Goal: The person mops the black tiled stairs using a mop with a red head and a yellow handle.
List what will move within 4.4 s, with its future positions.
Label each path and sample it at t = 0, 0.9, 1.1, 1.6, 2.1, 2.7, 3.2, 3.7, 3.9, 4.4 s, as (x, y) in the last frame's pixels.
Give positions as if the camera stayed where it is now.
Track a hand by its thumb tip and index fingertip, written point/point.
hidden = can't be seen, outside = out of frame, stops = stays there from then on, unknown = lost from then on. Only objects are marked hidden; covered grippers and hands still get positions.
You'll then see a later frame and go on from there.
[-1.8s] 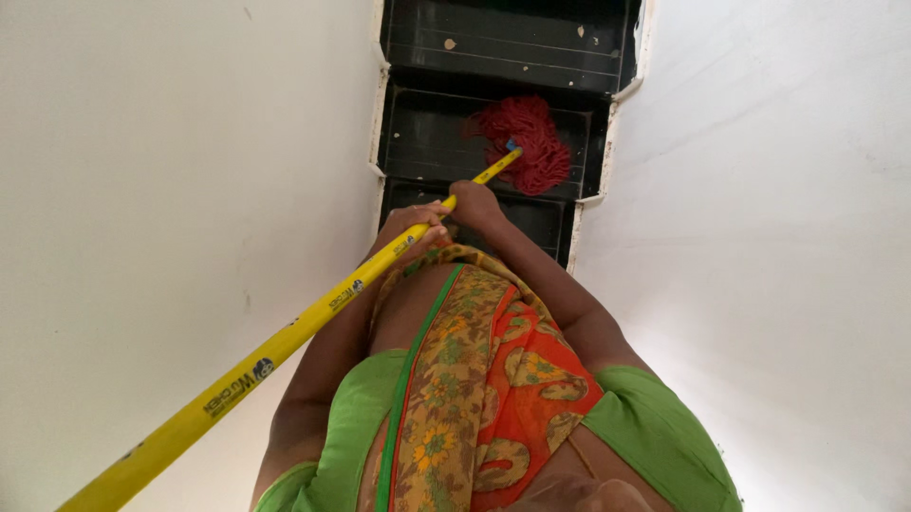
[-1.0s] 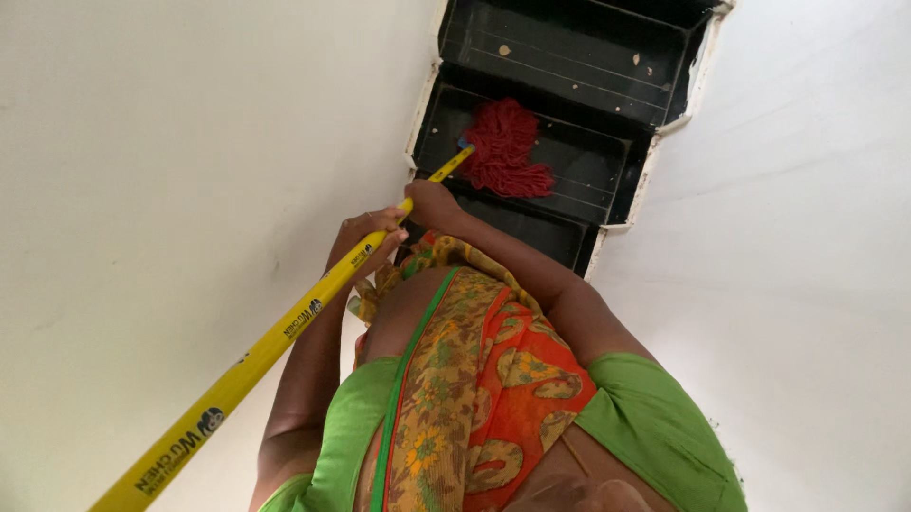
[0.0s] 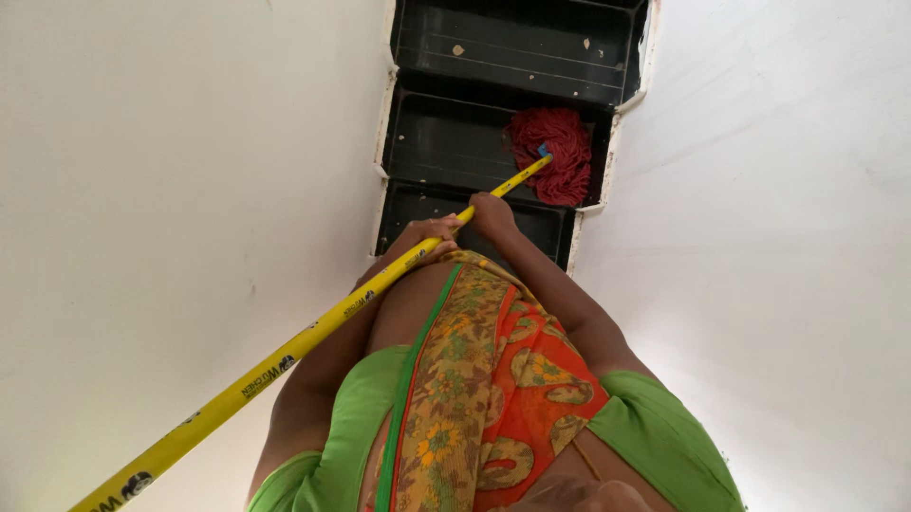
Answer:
mop with red head and yellow handle: (419, 253) (339, 274) (373, 252) (450, 231) (449, 193) (327, 231) (317, 258) (404, 213) (405, 221) (336, 252)
left hand: (454, 244)/(449, 242) (376, 250)/(368, 246) (409, 232)/(404, 228) (504, 203)/(491, 199) (514, 196)/(516, 177) (370, 208)/(368, 213) (366, 235)/(362, 233) (466, 197)/(466, 196) (471, 204)/(472, 199) (386, 223)/(384, 217)
right hand: (469, 215)/(471, 205) (384, 221)/(386, 214) (428, 211)/(431, 205) (487, 188)/(493, 185) (509, 173)/(515, 170) (400, 186)/(402, 184) (394, 202)/(392, 197) (490, 184)/(491, 180) (490, 184)/(491, 182) (408, 195)/(409, 193)

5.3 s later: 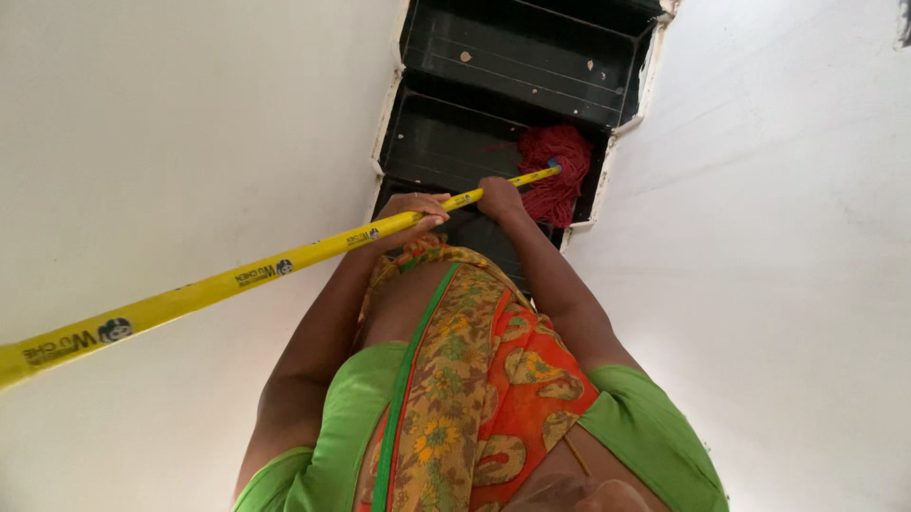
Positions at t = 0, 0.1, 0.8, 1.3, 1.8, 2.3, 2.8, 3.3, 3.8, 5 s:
mop with red head and yellow handle: (382, 229) (386, 236) (312, 263) (310, 241) (398, 247) (314, 260) (303, 265) (372, 231) (315, 248) (398, 227)
left hand: (440, 217)/(442, 215) (448, 226)/(450, 223) (355, 238)/(351, 227) (367, 227)/(369, 220) (454, 243)/(457, 238) (365, 234)/(366, 227) (357, 242)/(360, 231) (434, 224)/(436, 218) (376, 235)/(380, 228) (459, 218)/(464, 210)
right hand: (480, 200)/(482, 197) (483, 203)/(486, 199) (377, 195)/(377, 192) (402, 191)/(405, 189) (482, 209)/(486, 201) (392, 194)/(393, 191) (373, 195)/(377, 193) (467, 191)/(467, 187) (413, 204)/(419, 196) (477, 185)/(476, 180)

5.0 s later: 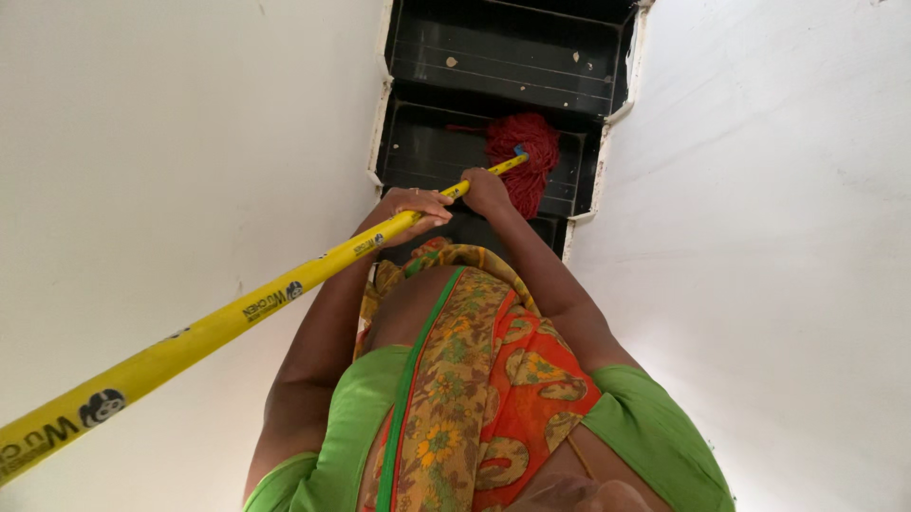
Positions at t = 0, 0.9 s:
mop with red head and yellow handle: (384, 233) (313, 257)
left hand: (441, 222)/(445, 214) (358, 236)/(359, 227)
right hand: (465, 189)/(464, 184) (400, 196)/(404, 190)

